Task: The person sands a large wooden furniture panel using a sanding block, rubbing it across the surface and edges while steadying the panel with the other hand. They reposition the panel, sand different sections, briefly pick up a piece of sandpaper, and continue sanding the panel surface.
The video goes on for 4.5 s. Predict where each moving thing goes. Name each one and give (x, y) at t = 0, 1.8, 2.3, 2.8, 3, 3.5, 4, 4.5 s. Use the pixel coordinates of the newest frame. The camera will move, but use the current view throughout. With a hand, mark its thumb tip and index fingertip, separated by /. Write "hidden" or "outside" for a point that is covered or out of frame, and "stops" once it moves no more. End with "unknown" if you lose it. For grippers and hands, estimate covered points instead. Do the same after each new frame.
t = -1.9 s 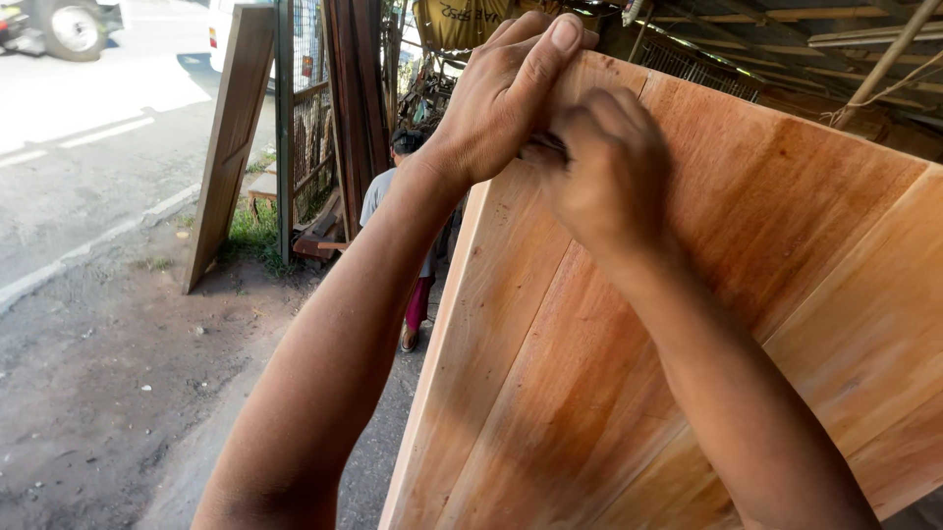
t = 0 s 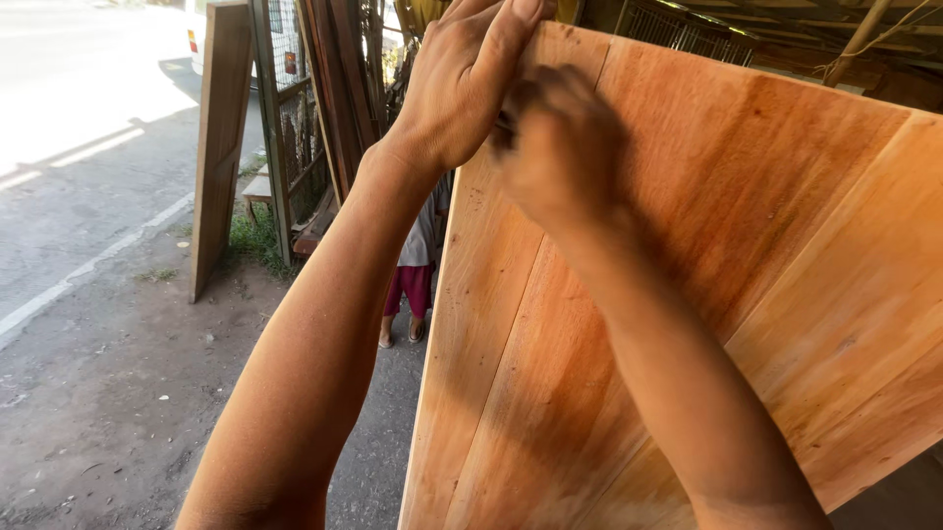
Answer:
folded sandpaper piece: (504, 130) (553, 140) (547, 130) (577, 140) (662, 191) (614, 346) (519, 400) (515, 385)
left hand: outside/(533, 15) (527, 8)/(555, 15) (542, 18)/(539, 37) unknown
right hand: (490, 123)/(517, 108) (532, 140)/(569, 136) (539, 129)/(577, 130) (550, 137)/(588, 152) (637, 195)/(673, 198) (610, 337)/(623, 332) (530, 364)/(548, 359) (537, 352)/(554, 348)

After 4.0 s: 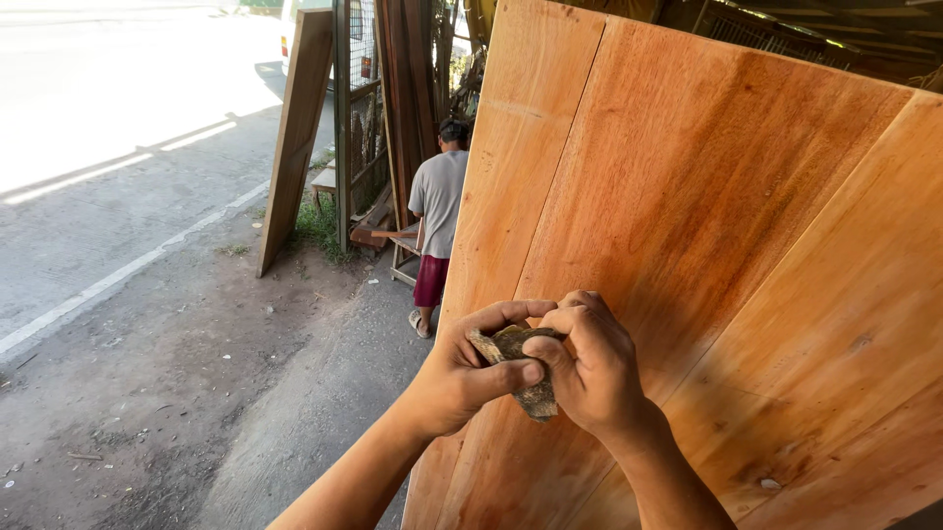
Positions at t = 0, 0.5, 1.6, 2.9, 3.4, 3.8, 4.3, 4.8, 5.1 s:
folded sandpaper piece: (519, 364) (518, 351) (512, 373) (499, 403) (451, 164) (461, 198) (478, 126) (510, 62) (497, 80)
left hand: (531, 369)/(547, 315) (523, 337)/(528, 327) (491, 350)/(501, 355) (480, 363)/(504, 374) (447, 211)/(444, 180) (494, 194)/(500, 151) (509, 149)/(509, 106) (526, 117)/(530, 73) (511, 132)/(521, 94)
right hand: (532, 331)/(550, 329) (539, 320)/(556, 319) (552, 357)/(531, 339) (513, 380)/(532, 375) (609, 197)/(634, 181) unknown

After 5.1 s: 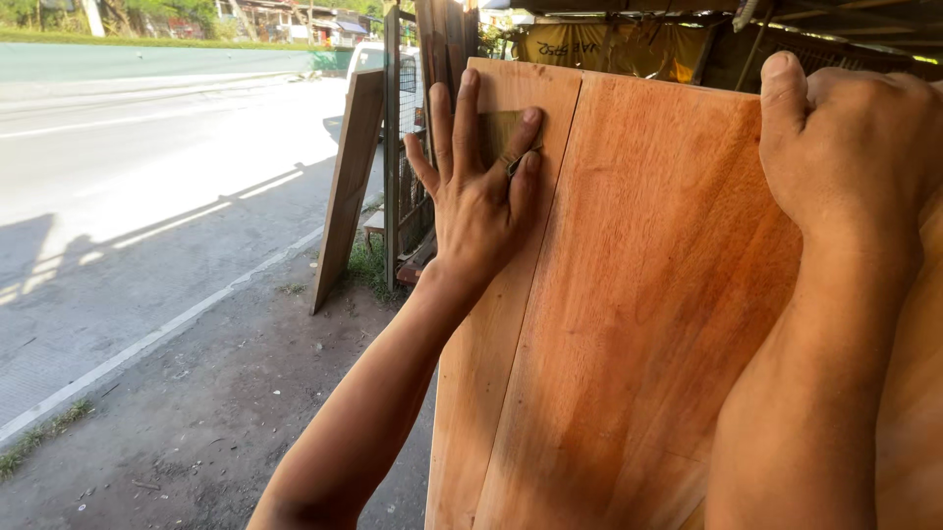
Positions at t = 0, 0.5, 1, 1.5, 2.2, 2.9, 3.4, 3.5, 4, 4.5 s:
folded sandpaper piece: (502, 138) (495, 227) (536, 133) (522, 207) (509, 227) (488, 218) (506, 167) (499, 204) (512, 151) (472, 188)
left hand: (519, 190)/(530, 151) (529, 220)/(538, 181) (558, 185)/(566, 140) (558, 213)/(563, 164) (547, 223)/(549, 182) (526, 208)/(533, 169) (529, 194)/(538, 153) (529, 199)/(536, 160) (536, 191)/(543, 145) (506, 207)/(509, 175)
right hand: (795, 87)/(810, 149) (795, 87)/(805, 158) (799, 82)/(799, 150) (804, 69)/(807, 145) (810, 86)/(824, 147) (812, 78)/(819, 140) (806, 78)/(814, 147) (802, 68)/(812, 141) (810, 72)/(817, 127) (802, 54)/(807, 146)

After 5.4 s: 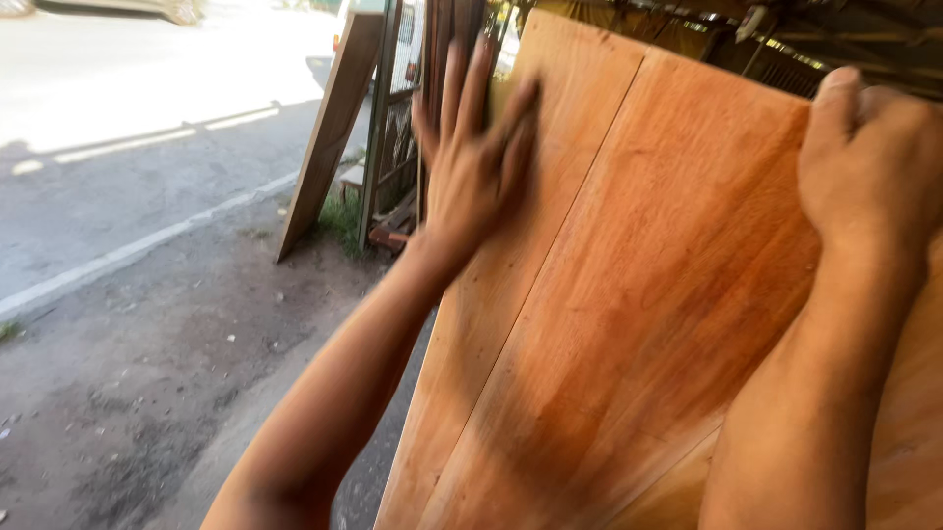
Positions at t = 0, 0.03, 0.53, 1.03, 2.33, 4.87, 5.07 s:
folded sandpaper piece: (498, 106) (496, 131) (470, 266) (498, 436) (748, 304) hidden outside
left hand: (538, 106)/(548, 54) (539, 110)/(548, 59) (517, 298)/(529, 261) (479, 404)/(485, 406) (746, 116)/(691, 87) outside/(908, 123) outside/(908, 120)
right hand: (847, 95)/(830, 157) (847, 97)/(833, 154) (862, 120)/(860, 154) (518, 475)/(526, 447) (745, 324)/(731, 291) (924, 316)/outside outside

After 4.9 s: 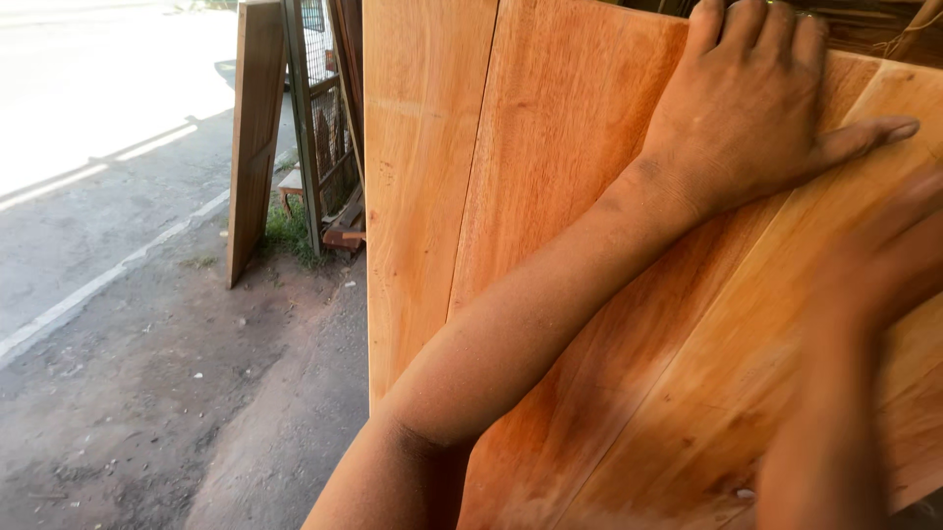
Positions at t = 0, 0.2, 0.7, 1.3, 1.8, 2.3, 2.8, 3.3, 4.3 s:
folded sandpaper piece: hidden (932, 184) outside outside outside outside outside outside outside
left hand: (917, 134)/(795, 24) (906, 134)/(796, 21) (913, 118)/(793, 20) (907, 117)/(766, 35) (885, 123)/(750, 55) (888, 122)/(779, 2) (885, 121)/(760, 33) (884, 107)/(748, 61) (671, 6)/(593, 17)
right hand: (843, 223)/(897, 186) (902, 189)/outside outside outside outside outside outside outside (877, 184)/(907, 140)

